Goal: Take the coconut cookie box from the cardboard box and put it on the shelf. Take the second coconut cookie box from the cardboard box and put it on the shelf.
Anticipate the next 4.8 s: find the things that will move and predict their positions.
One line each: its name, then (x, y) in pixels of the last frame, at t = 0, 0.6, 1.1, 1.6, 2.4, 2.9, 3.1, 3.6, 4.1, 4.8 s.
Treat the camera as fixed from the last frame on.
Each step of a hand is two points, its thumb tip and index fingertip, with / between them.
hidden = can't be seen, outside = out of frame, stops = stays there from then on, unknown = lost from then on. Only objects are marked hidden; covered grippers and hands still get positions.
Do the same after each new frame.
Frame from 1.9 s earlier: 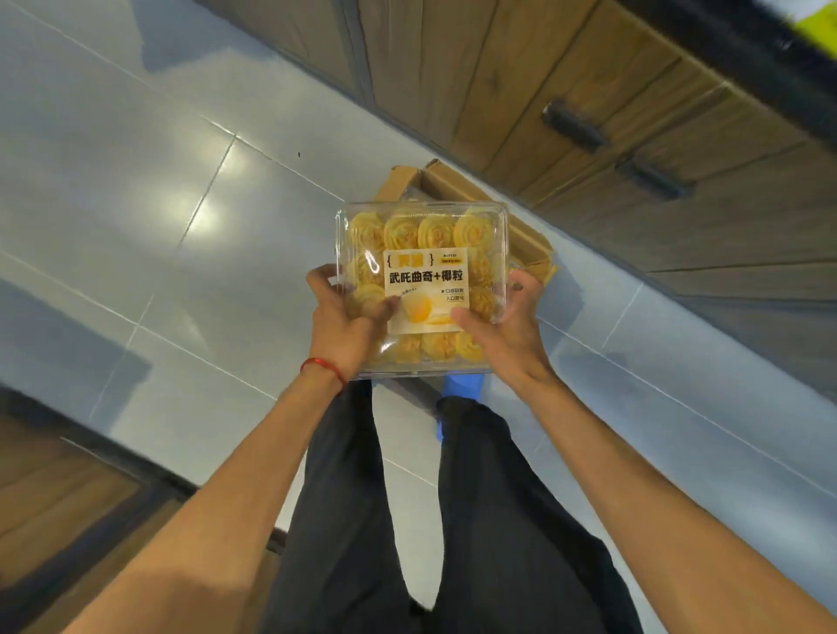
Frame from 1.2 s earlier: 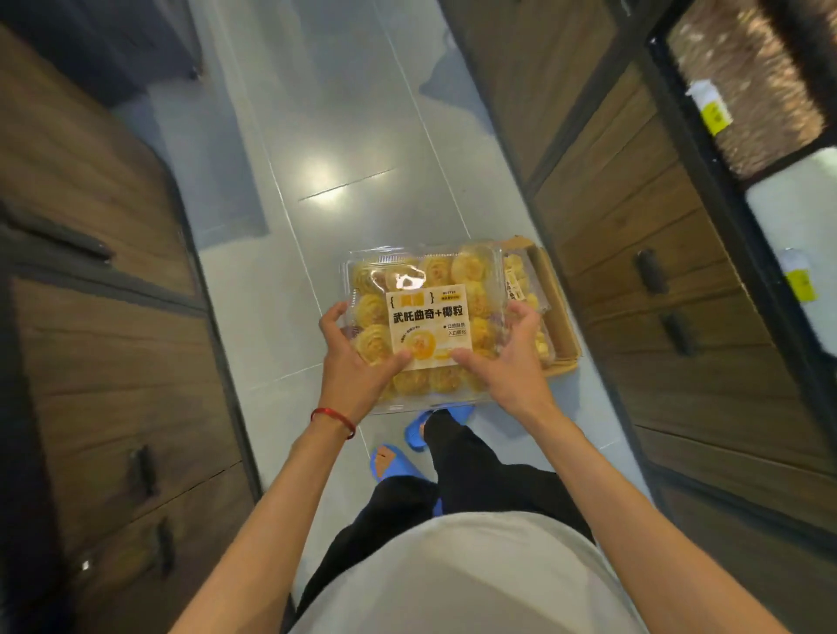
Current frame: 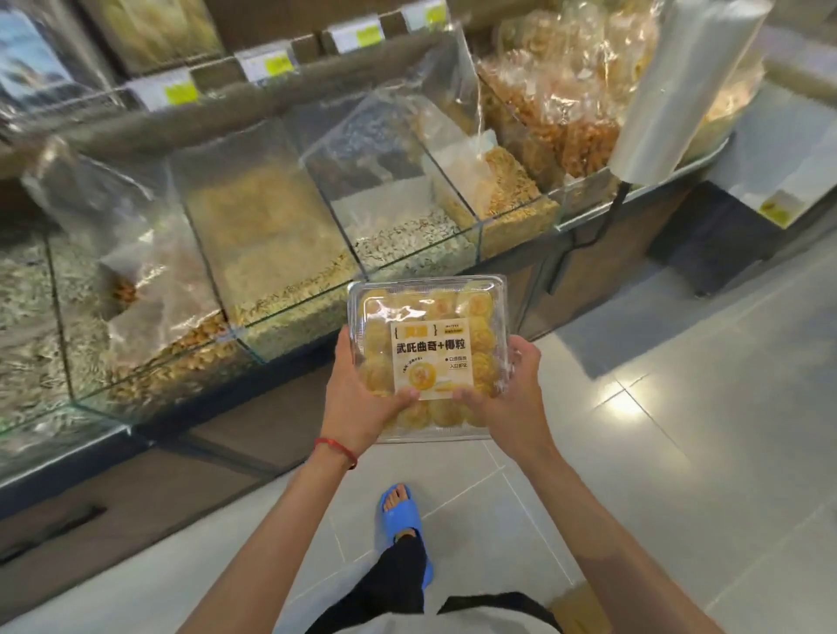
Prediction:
clear coconut cookie box: (428, 357) (297, 188) (228, 54) outside outside outside outside outside outside hidden
left hand: (421, 391)/(357, 321) (302, 219)/(232, 175) (235, 87)/(152, 45) outside (142, 24)/outside (154, 46)/outside (156, 48)/(87, 1) (193, 48)/(167, 25) (277, 117)/(278, 94) (465, 380)/(492, 362)
right hand: (454, 394)/(501, 343) (332, 217)/(364, 171) (271, 83)/(292, 48) outside (183, 28)/outside (196, 39)/outside (197, 41)/outside (226, 47)/(221, 26) (293, 102)/(292, 89) (477, 435)/(494, 419)

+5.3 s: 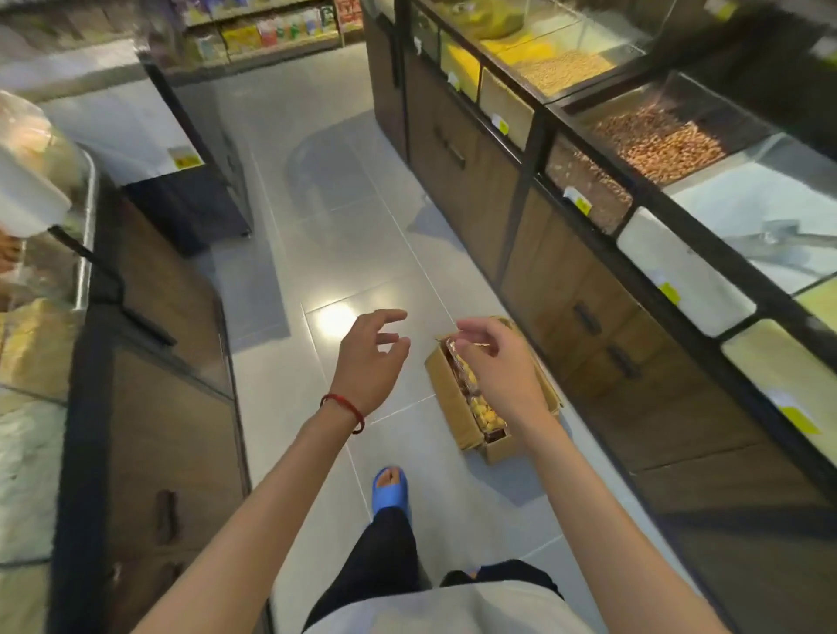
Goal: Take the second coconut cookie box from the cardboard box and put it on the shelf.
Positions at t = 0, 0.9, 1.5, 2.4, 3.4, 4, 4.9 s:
clear coconut cookie box: (463, 366) (463, 366) (463, 366) (488, 347) (487, 319) (390, 399) outside
left hand: (403, 337)/(407, 313) (478, 272)/(485, 269) (462, 326)/(468, 323) (479, 325)/(471, 321) (472, 326)/(442, 310) (381, 433)/(315, 412) outside
right hand: (462, 340)/(457, 323) (526, 295)/(524, 291) (497, 354)/(503, 354) (489, 346)/(518, 357) (502, 329)/(531, 301) (415, 411)/(436, 345) (179, 630)/(91, 565)

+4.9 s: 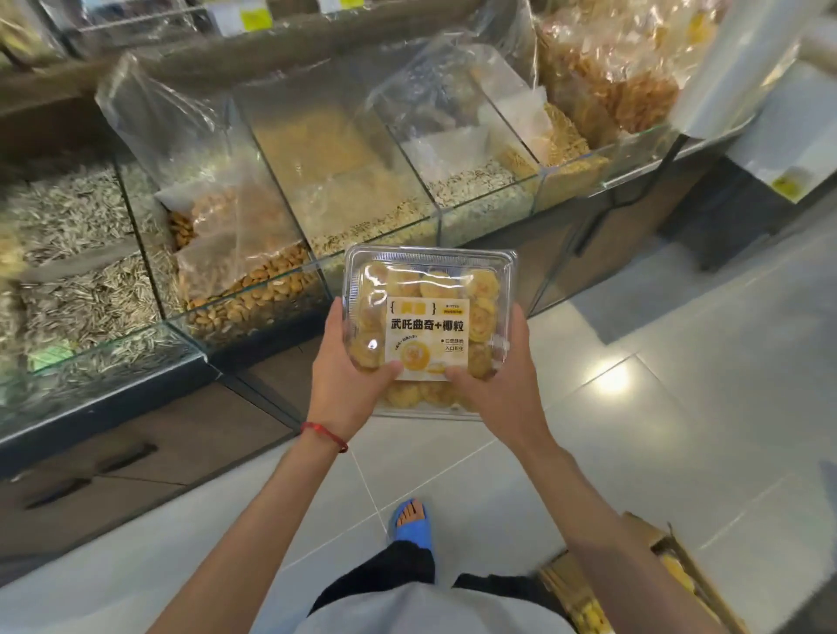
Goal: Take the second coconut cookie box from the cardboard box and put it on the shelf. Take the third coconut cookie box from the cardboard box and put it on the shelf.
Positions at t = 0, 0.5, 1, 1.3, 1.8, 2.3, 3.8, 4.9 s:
clear coconut cookie box: (428, 332) (351, 149) outside outside outside outside outside hidden
left hand: (402, 365)/(352, 297) (346, 197)/(273, 143) (311, 54)/(243, 2) outside outside outside (417, 103)/(417, 72) outside
right hand: (452, 370)/(494, 300) (380, 203)/(423, 130) (342, 56)/outside outside outside outside (444, 110)/(448, 93) outside

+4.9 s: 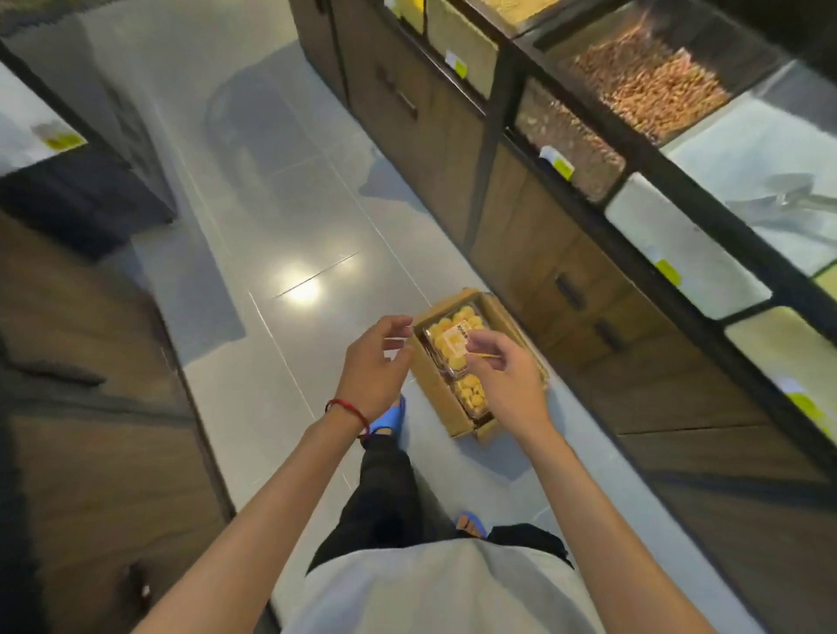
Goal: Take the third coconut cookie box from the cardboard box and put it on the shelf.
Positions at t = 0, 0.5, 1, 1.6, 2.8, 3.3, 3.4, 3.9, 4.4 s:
clear coconut cookie box: (456, 339) (456, 339) (456, 339) (466, 339) (467, 346) (467, 365) (466, 372) (432, 437) (337, 579)
left hand: (407, 344)/(414, 322) (426, 273)/(436, 268) (443, 315)/(449, 308) (450, 337)/(450, 313) (450, 326)/(447, 320) (438, 344)/(431, 345) (433, 355)/(431, 361) (381, 447)/(379, 447) outside
right hand: (470, 356)/(466, 334) (486, 298)/(488, 290) (478, 338)/(487, 336) (466, 350)/(492, 357) (489, 370)/(493, 362) (502, 372)/(502, 361) (504, 377)/(502, 364) (468, 426)/(464, 396) (373, 573)/(357, 495)

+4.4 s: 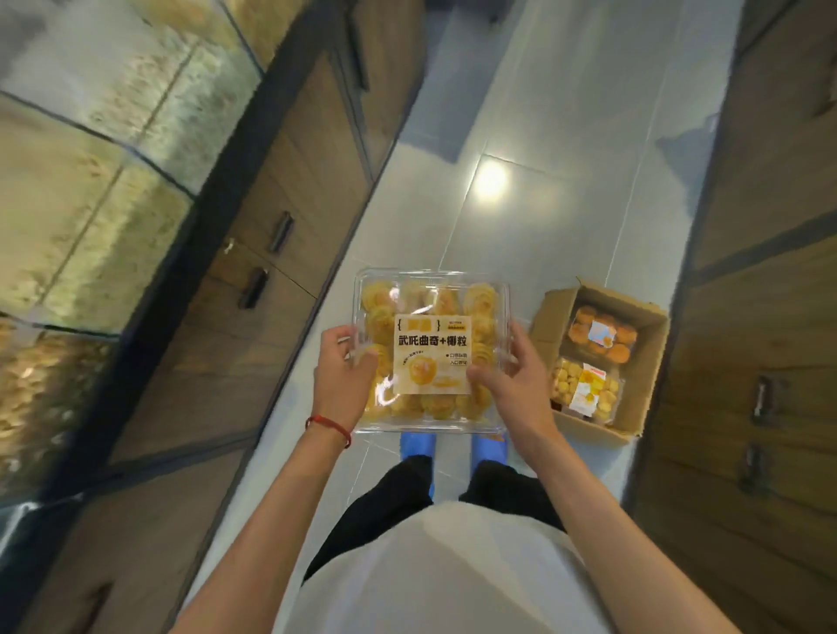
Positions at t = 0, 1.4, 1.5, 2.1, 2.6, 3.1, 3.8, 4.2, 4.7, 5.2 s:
clear coconut cookie box: (432, 350) outside outside outside outside outside outside outside outside outside
left hand: (376, 348)/(363, 330) outside outside outside outside outside outside outside outside outside
right hand: (467, 371)/(501, 318) outside outside outside outside outside outside outside outside outside

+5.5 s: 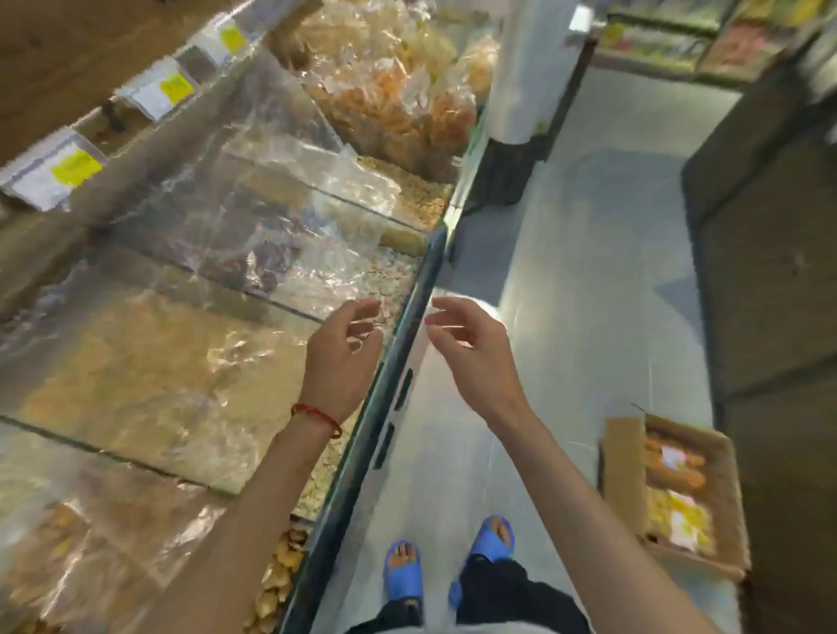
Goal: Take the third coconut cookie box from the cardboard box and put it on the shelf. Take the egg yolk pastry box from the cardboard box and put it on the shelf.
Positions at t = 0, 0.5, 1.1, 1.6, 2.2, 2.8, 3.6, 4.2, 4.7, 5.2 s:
egg yolk pastry box with blue label: (674, 460) (674, 460) (674, 460) (674, 460) (674, 460) (674, 460) (668, 468) (745, 448) (791, 399) (764, 304)
left hand: (377, 329)/(380, 302) (684, 430)/(701, 413) outside outside outside (808, 439)/(800, 445) (688, 481)/(700, 496) (776, 458)/(786, 481) outside (809, 316)/(805, 357)
right hand: (433, 328)/(429, 304) (739, 470)/(746, 449) outside outside outside (771, 451)/(765, 457) (670, 468)/(636, 470) (741, 445)/(717, 453) (788, 387)/(737, 392) (769, 274)/(703, 282)

